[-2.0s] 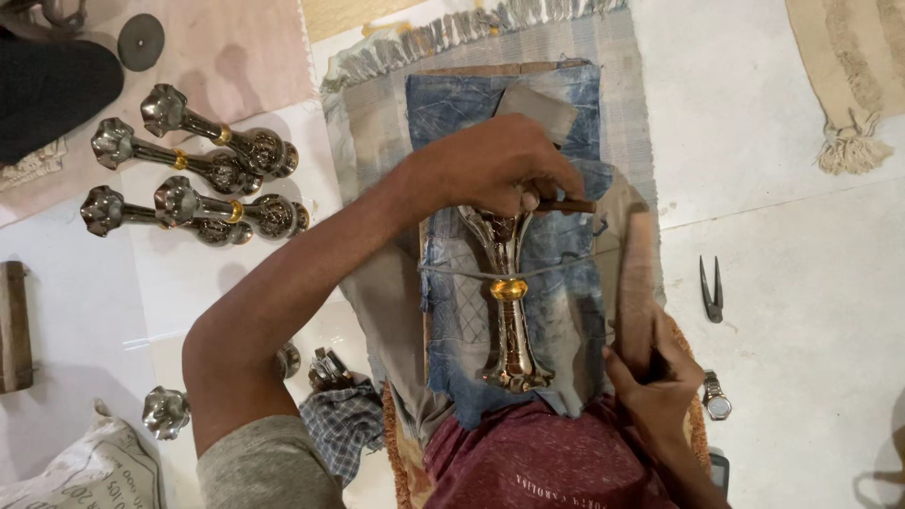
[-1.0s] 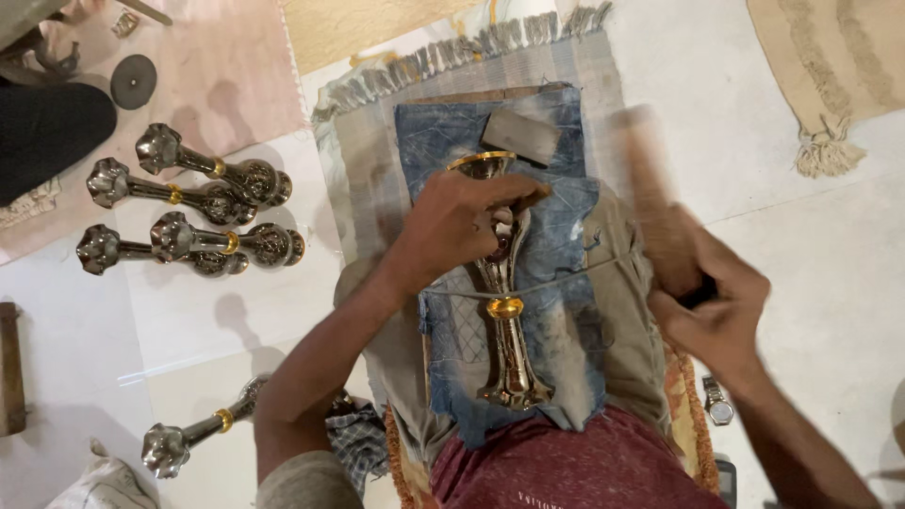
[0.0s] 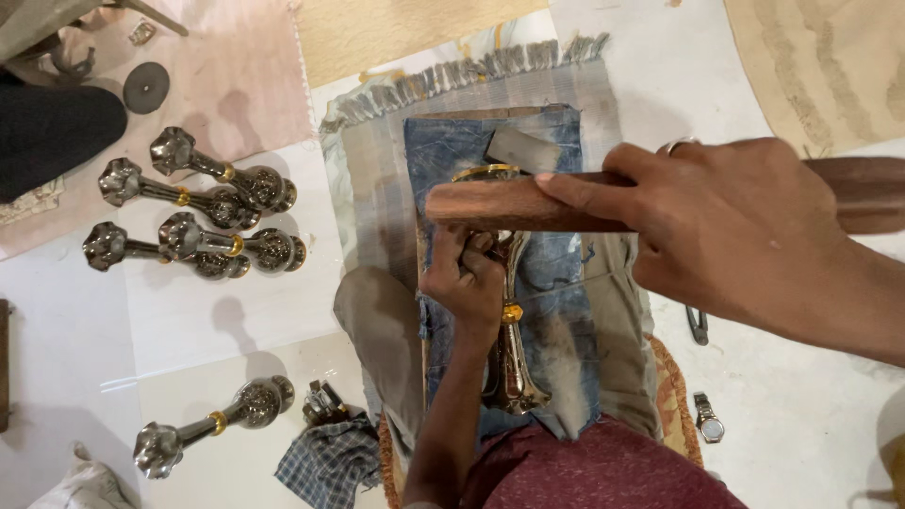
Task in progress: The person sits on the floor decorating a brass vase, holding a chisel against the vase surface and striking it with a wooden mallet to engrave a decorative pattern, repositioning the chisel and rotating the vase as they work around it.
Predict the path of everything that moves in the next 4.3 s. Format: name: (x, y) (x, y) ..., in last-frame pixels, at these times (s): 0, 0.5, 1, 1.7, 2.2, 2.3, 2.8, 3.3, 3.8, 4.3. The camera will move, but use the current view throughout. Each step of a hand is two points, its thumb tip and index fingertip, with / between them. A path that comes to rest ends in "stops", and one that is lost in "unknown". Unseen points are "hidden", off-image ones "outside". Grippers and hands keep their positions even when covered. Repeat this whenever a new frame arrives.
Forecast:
flat wooden mallet stick: (665, 199) (626, 249) (555, 280) (463, 262) (415, 244) (370, 243) (301, 282) (384, 289) (400, 328) (378, 374)
small metal chisel: (491, 211) (487, 224) (445, 217) (374, 246) (317, 263) (306, 266) (287, 290) (295, 281) (302, 274) (243, 248)
left hand: (465, 242)/(458, 206) (470, 239)/(499, 210) (435, 232)/(460, 209) (366, 258)/(370, 235) (313, 273)/(312, 253) (306, 280)/(308, 264) (285, 297)/(289, 290) (300, 289)/(299, 272) (297, 265)/(308, 268) (252, 255)/(241, 239)
right hand: (676, 237)/(574, 180) (654, 293)/(628, 227) (559, 331)/(562, 268) (493, 303)/(455, 240) (445, 279)/(382, 224) (390, 267)/(318, 216) (323, 304)/(247, 251) (405, 310)/(358, 271) (400, 343)/(389, 316) (350, 365)/(348, 368)

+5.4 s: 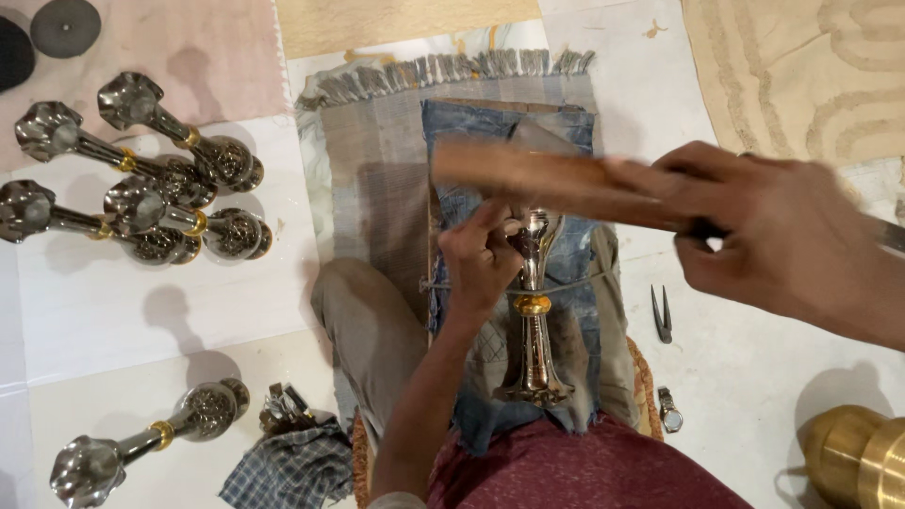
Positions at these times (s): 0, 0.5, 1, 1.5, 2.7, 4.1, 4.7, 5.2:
flat wooden mallet stick: (665, 201) (659, 201) (646, 214) (623, 231) (530, 272) (557, 238) (595, 241) (542, 270)
left hand: (498, 220)/(514, 201) (508, 244)/(521, 235) (515, 242)/(529, 240) (495, 239)/(512, 222) (423, 239)/(438, 222) (457, 275)/(461, 261) (479, 274)/(483, 263) (471, 278)/(481, 275)
right hand: (691, 229)/(621, 164) (690, 242)/(579, 191) (679, 235)/(580, 205) (661, 265)/(613, 211) (547, 306)/(541, 255) (592, 277)/(494, 224) (615, 279)/(533, 238) (578, 298)/(493, 246)

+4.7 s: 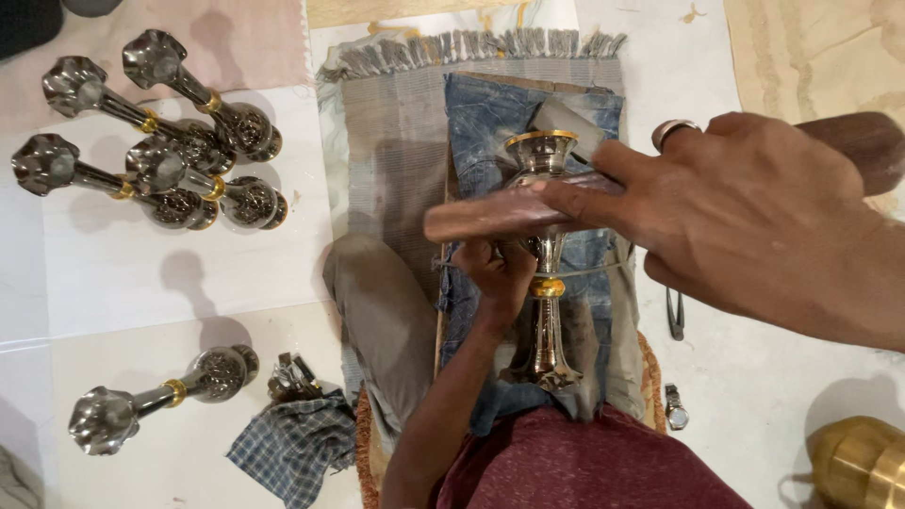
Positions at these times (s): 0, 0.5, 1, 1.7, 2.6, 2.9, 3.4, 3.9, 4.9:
flat wooden mallet stick: (651, 188) (587, 216) (587, 214) (587, 254) (570, 225) (521, 209) (519, 185) (567, 194) (600, 318)
small metal chisel: hidden hidden hidden hidden (450, 173) hidden hidden hidden (546, 276)
left hand: (505, 236)/(511, 223) (497, 239)/(509, 235) (497, 223)/(516, 211) (486, 215)/(515, 220) (452, 176)/(456, 163) (456, 215)/(465, 191) (461, 234)/(462, 214) (467, 229)/(460, 215) (526, 260)/(563, 272)
right hand: (671, 234)/(576, 184) (626, 253)/(531, 184) (645, 259)/(579, 169) (622, 288)/(602, 243) (562, 258)/(588, 202) (558, 251)/(539, 193) (558, 218)/(462, 167) (591, 230)/(497, 184) (577, 358)/(607, 314)

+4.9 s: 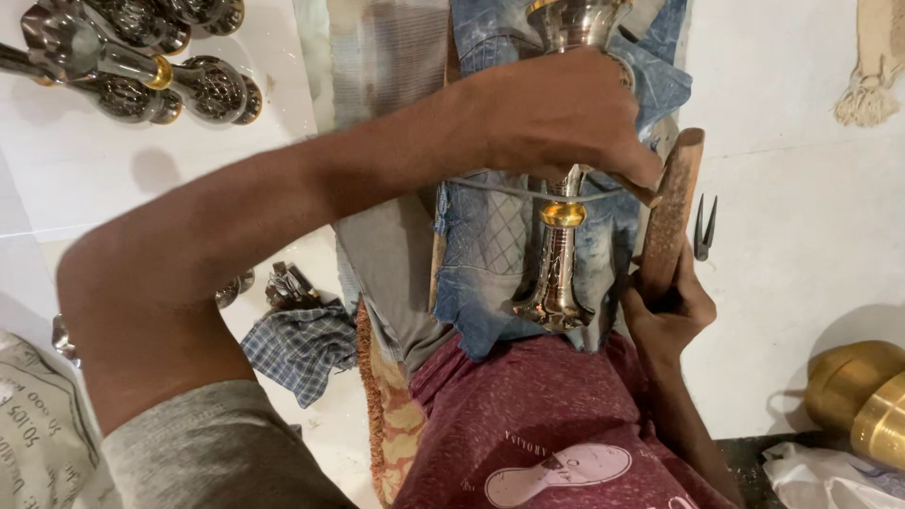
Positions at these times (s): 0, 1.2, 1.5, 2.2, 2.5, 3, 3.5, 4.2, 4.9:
flat wooden mallet stick: (669, 233) (674, 149) (699, 113) (707, 178) (693, 235) (670, 273) (651, 256) (664, 246) (687, 193)
small metal chisel: (619, 180) (541, 124) (550, 125) (570, 127) (608, 145) (598, 180) (597, 138) (636, 154) (586, 122)
left hand: (594, 157)/(644, 175) (532, 117)/(542, 100) (522, 137)/(539, 125) (574, 132)/(626, 122) (599, 125)/(638, 136) (607, 162)/(612, 167) (581, 128)/(626, 138) (611, 128)/(662, 141) (566, 107)/(604, 114)
right hand: (631, 278)/(679, 230) (693, 218)/(731, 143) (752, 176)/(695, 85) (729, 249)/(770, 191) (700, 272)/(745, 241) (674, 264)/(721, 270) (635, 265)/(673, 241) (628, 276)/(670, 247) (702, 235)/(737, 190)

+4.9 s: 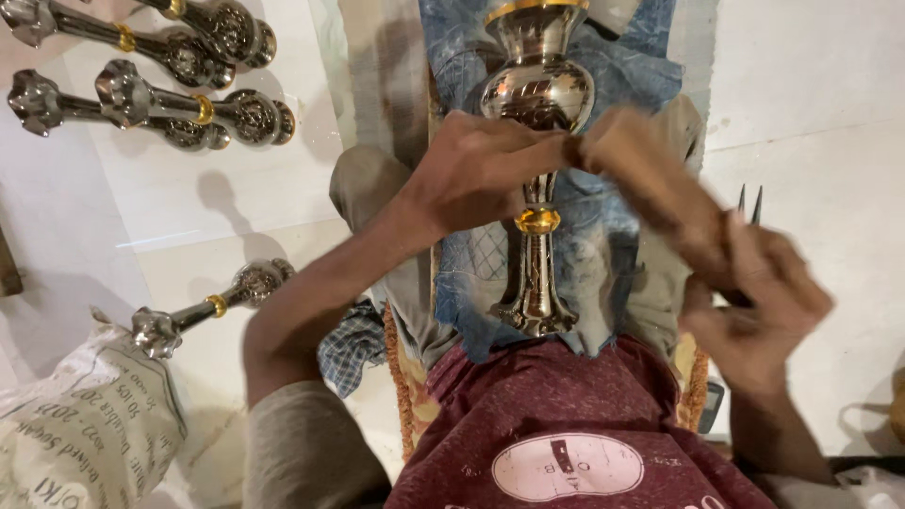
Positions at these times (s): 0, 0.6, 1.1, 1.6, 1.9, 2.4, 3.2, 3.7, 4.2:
flat wooden mallet stick: (686, 219) (638, 185) (642, 163) (734, 155) (695, 218) (654, 267) (542, 364) (647, 273) (695, 272)
small metal chisel: (559, 153) (502, 157) (536, 148) (574, 138) (588, 161) (570, 201) (500, 132) (583, 157) (587, 179)
left hand: (536, 139)/(577, 144) (497, 158)/(497, 149) (514, 172)/(514, 172) (528, 165)/(576, 119) (541, 159)/(586, 148) (562, 179)/(590, 189) (499, 141)/(506, 115) (542, 145)/(595, 138) (582, 161)/(606, 169)
right hand: (708, 263)/(738, 219) (659, 248)/(682, 176) (699, 209)/(633, 133) (728, 230)/(745, 154) (681, 263)/(729, 238) (651, 297)/(681, 293) (560, 322)/(554, 305) (621, 321)/(639, 284) (653, 281)/(676, 260)

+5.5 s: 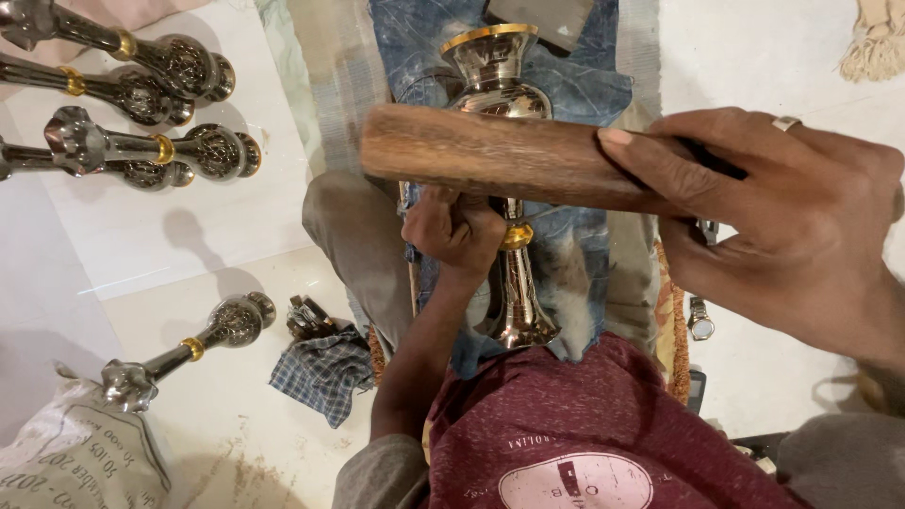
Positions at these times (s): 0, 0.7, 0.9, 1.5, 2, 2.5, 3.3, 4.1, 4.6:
flat wooden mallet stick: (608, 170) (643, 176) (637, 170) (658, 213) (623, 194) (618, 201) (646, 177) (637, 251) (684, 260)
small metal chisel: hidden hidden hidden (545, 180) (485, 178) hidden hidden (564, 171) (568, 178)
left hand: (463, 189)/(455, 163) (487, 189)/(489, 179) (489, 198)/(505, 174) (504, 176)/(542, 170) (474, 171)/(488, 157) (487, 202)/(482, 177) (509, 201)/(544, 152) (530, 154)/(568, 153) (543, 155)/(578, 167)
right hand: (653, 190)/(603, 130) (673, 201)/(597, 145) (672, 193)/(638, 147) (668, 244)/(712, 193) (649, 244)/(661, 175) (674, 260)/(586, 201) (677, 208)/(682, 151) (630, 298)/(657, 240) (644, 268)/(675, 241)

